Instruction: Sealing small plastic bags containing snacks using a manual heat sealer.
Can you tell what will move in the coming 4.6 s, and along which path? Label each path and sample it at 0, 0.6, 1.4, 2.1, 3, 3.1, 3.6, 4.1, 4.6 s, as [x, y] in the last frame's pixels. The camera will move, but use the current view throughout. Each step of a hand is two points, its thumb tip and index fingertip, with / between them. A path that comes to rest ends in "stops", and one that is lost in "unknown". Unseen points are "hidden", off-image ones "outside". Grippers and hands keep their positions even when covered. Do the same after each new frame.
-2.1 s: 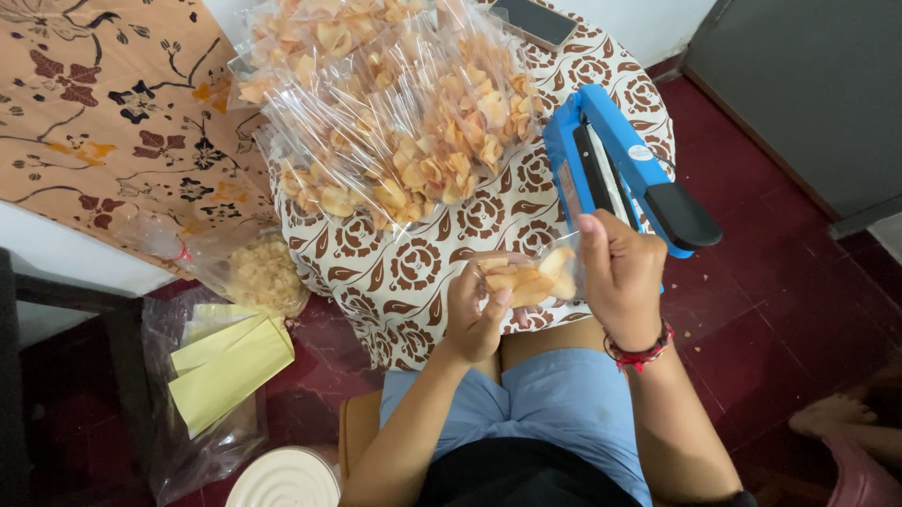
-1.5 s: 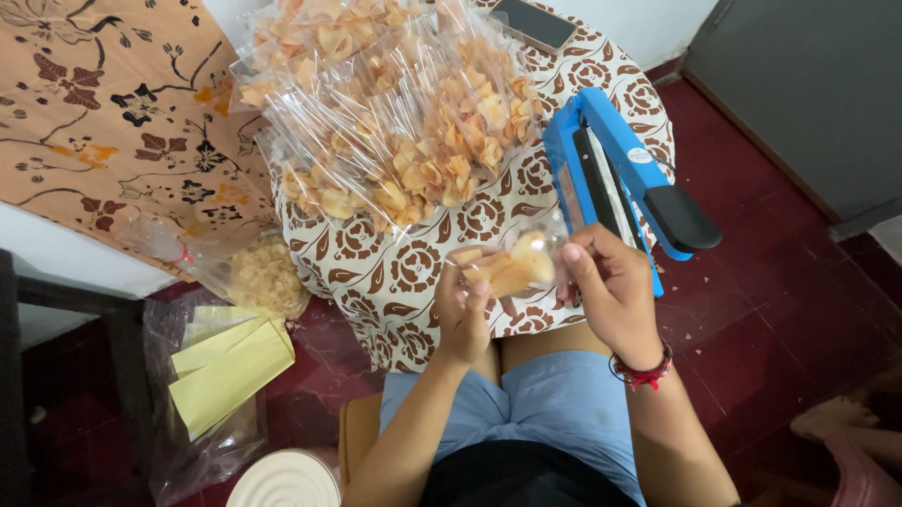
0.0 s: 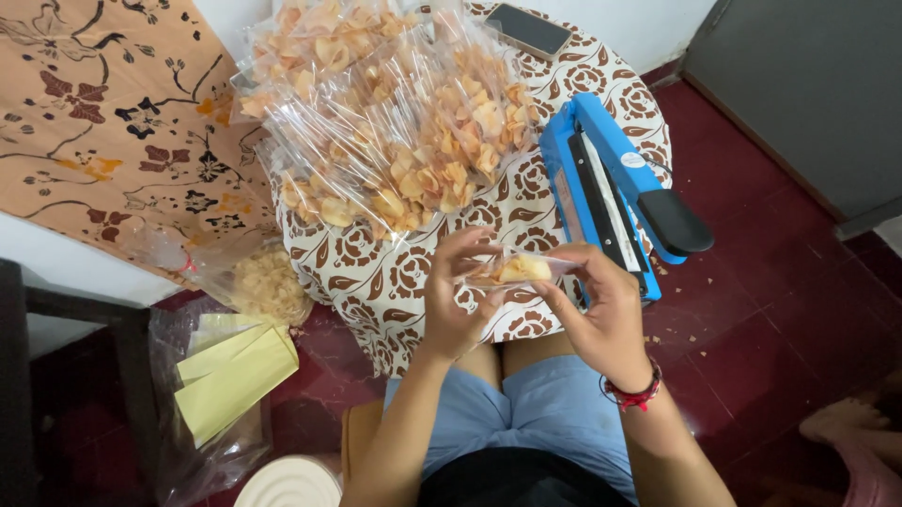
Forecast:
small clear bag of chips: [517, 269] [479, 216] outside hidden hidden hidden hidden hidden hidden
small clear bag of chips: hidden hidden hidden [425, 185] [436, 188] [436, 192] [459, 243] [465, 265] [468, 274]
blue heat sealer with black handle: [603, 197] [603, 197] [603, 197] [603, 197] [603, 197] [603, 197] [602, 206] [614, 220] [640, 241]
left hand: [507, 294]/[480, 232] [477, 220]/[467, 197] outside [427, 206]/[414, 208] [424, 173]/[421, 177] [418, 178]/[418, 181] [423, 217]/[419, 216] [427, 232]/[427, 234] [431, 240]/[431, 241]
right hand: [535, 282]/[543, 264] [521, 243]/[540, 197] [508, 311]/[506, 273] [526, 337]/[519, 314] [534, 346]/[524, 340] [565, 332]/[566, 324] [578, 296]/[650, 270] [626, 309]/[676, 271] [686, 320]/[716, 274]

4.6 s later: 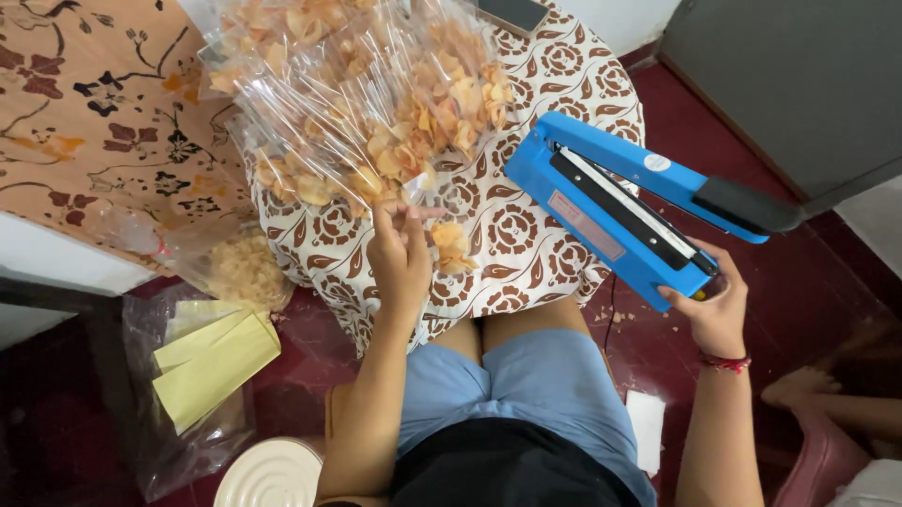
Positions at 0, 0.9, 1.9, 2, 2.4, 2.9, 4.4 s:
small clear bag of chips: [450, 244] [440, 252] [451, 265] [456, 265] [491, 267] [549, 273] [534, 333]
blue heat sealer with black handle: [617, 211] [558, 222] stops
left hand: [413, 210]/[412, 211] [397, 219]/[399, 221] [414, 229]/[418, 233] [421, 228]/[423, 235] [459, 233]/[459, 233] [521, 240]/[517, 235] [523, 298]/[537, 277]
right hand: [659, 287]/[688, 243] [622, 284]/[633, 222] [633, 250]/[625, 194] [632, 247]/[622, 191] [623, 250]/[651, 194] [606, 263]/[598, 238] [570, 286]/[557, 274]

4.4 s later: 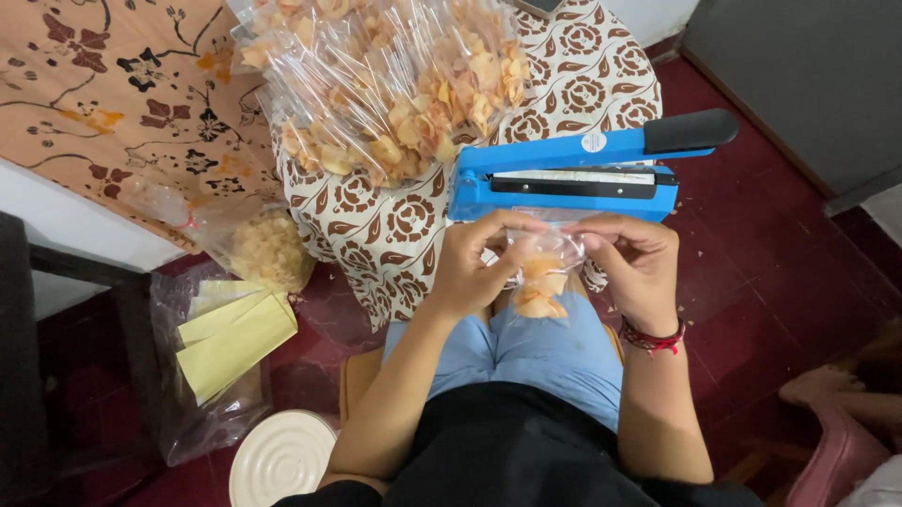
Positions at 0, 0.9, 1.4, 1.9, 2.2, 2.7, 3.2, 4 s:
small clear bag of chips: [543, 276] [546, 267] [547, 246] [550, 251] [546, 250] [540, 249] stops
left hand: [533, 240]/[547, 221] [540, 227]/[544, 221] [548, 215]/[552, 210] [549, 217]/[554, 219] [550, 222]/[551, 225] [545, 224]/[541, 226] [527, 217]/[534, 223] [534, 227]/[534, 228]
right hand: [579, 235]/[566, 223] [567, 234]/[571, 215] [564, 218]/[558, 204] [556, 218]/[555, 215] [552, 223]/[553, 221] [545, 230]/[548, 224] [564, 223]/[566, 223] [570, 214]/[570, 212]

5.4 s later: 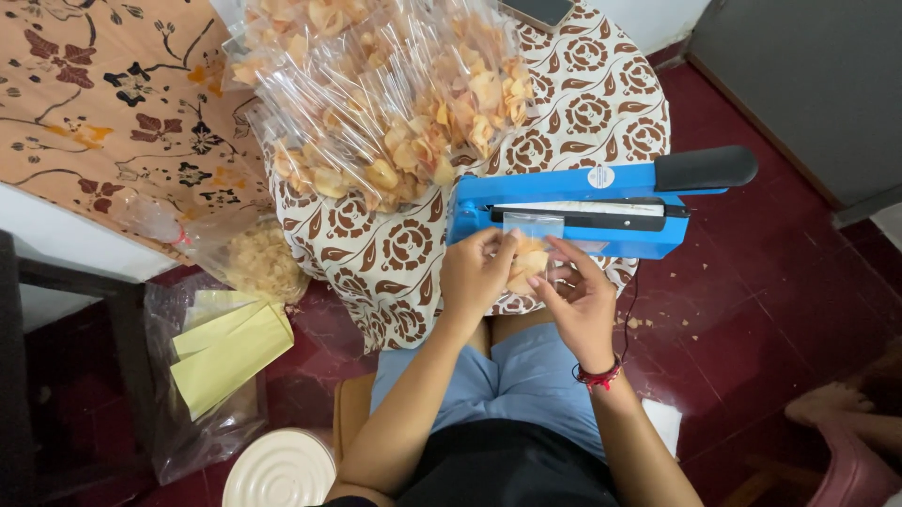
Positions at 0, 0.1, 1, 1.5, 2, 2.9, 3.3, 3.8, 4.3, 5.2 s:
left hand: [516, 235]/[517, 249] [519, 233]/[519, 247] [514, 223]/[519, 236] [515, 221]/[523, 247] [517, 224]/[520, 262] [511, 223]/[536, 231] [511, 222]/[536, 230] [523, 223]/[522, 262] stops
right hand: [532, 279]/[554, 237] [532, 278]/[554, 236] [537, 261]/[559, 220] [535, 262]/[555, 221] [533, 261]/[549, 221] [708, 185]/[703, 156] [703, 194]/[697, 167] [693, 199]/[691, 172] [728, 200]/[698, 179] [709, 190]/[669, 187]

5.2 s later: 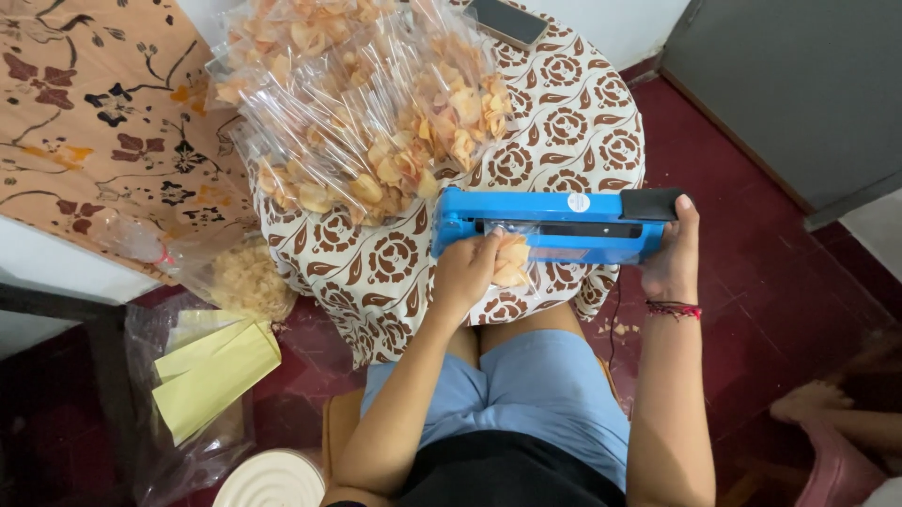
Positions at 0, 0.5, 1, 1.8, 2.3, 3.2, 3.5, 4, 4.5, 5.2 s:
small clear bag of chips: [510, 258] [509, 256] [508, 256] [509, 256] [510, 256] [512, 257] [511, 258] [514, 260] [522, 282] [528, 303]
left hand: [507, 230]/[509, 268] [507, 227]/[510, 262] [501, 233]/[504, 263] [512, 226]/[516, 258] [509, 228]/[514, 260] [511, 229]/[515, 266] [509, 229]/[512, 262] [501, 229]/[512, 259] [507, 258]/[496, 299] [519, 291]/[507, 316]
right hand: [683, 195]/[647, 193] [677, 192]/[655, 189] [679, 194]/[693, 191] [679, 193]/[686, 186] [679, 189]/[684, 181] [700, 171]/[681, 154] [700, 154]/[693, 134] [711, 152]/[674, 147] [709, 229]/[712, 205] [555, 273]/[548, 270]

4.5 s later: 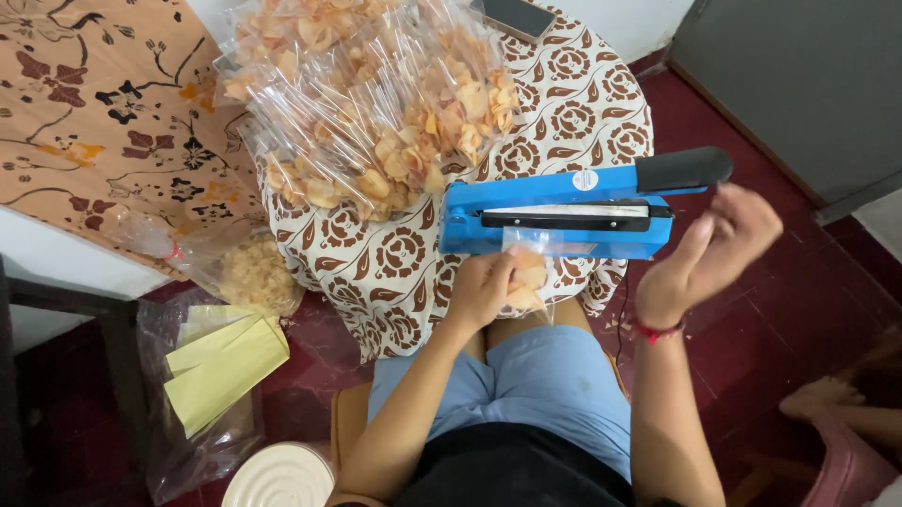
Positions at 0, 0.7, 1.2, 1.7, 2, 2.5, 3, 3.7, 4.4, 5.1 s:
small clear bag of chips: [527, 275] [533, 295] [541, 300] [544, 303] [544, 305] [534, 299] [534, 289] outside outside hidden
left hand: [513, 250]/[502, 292] [525, 284]/[512, 309] [534, 292]/[532, 299] [534, 298]/[534, 300] [541, 305]/[530, 310] [519, 296]/[521, 293] [533, 305]/[519, 290] outside outside [399, 152]/[379, 176]
right hand: [716, 220]/[719, 195] [560, 265]/[553, 262] [549, 273]/[545, 268] [543, 276]/[539, 269] [538, 280]/[539, 275] [552, 274]/[551, 272] [572, 266]/[569, 265] [630, 247]/[600, 227] [635, 242]/[609, 229] [619, 272]/[586, 265]

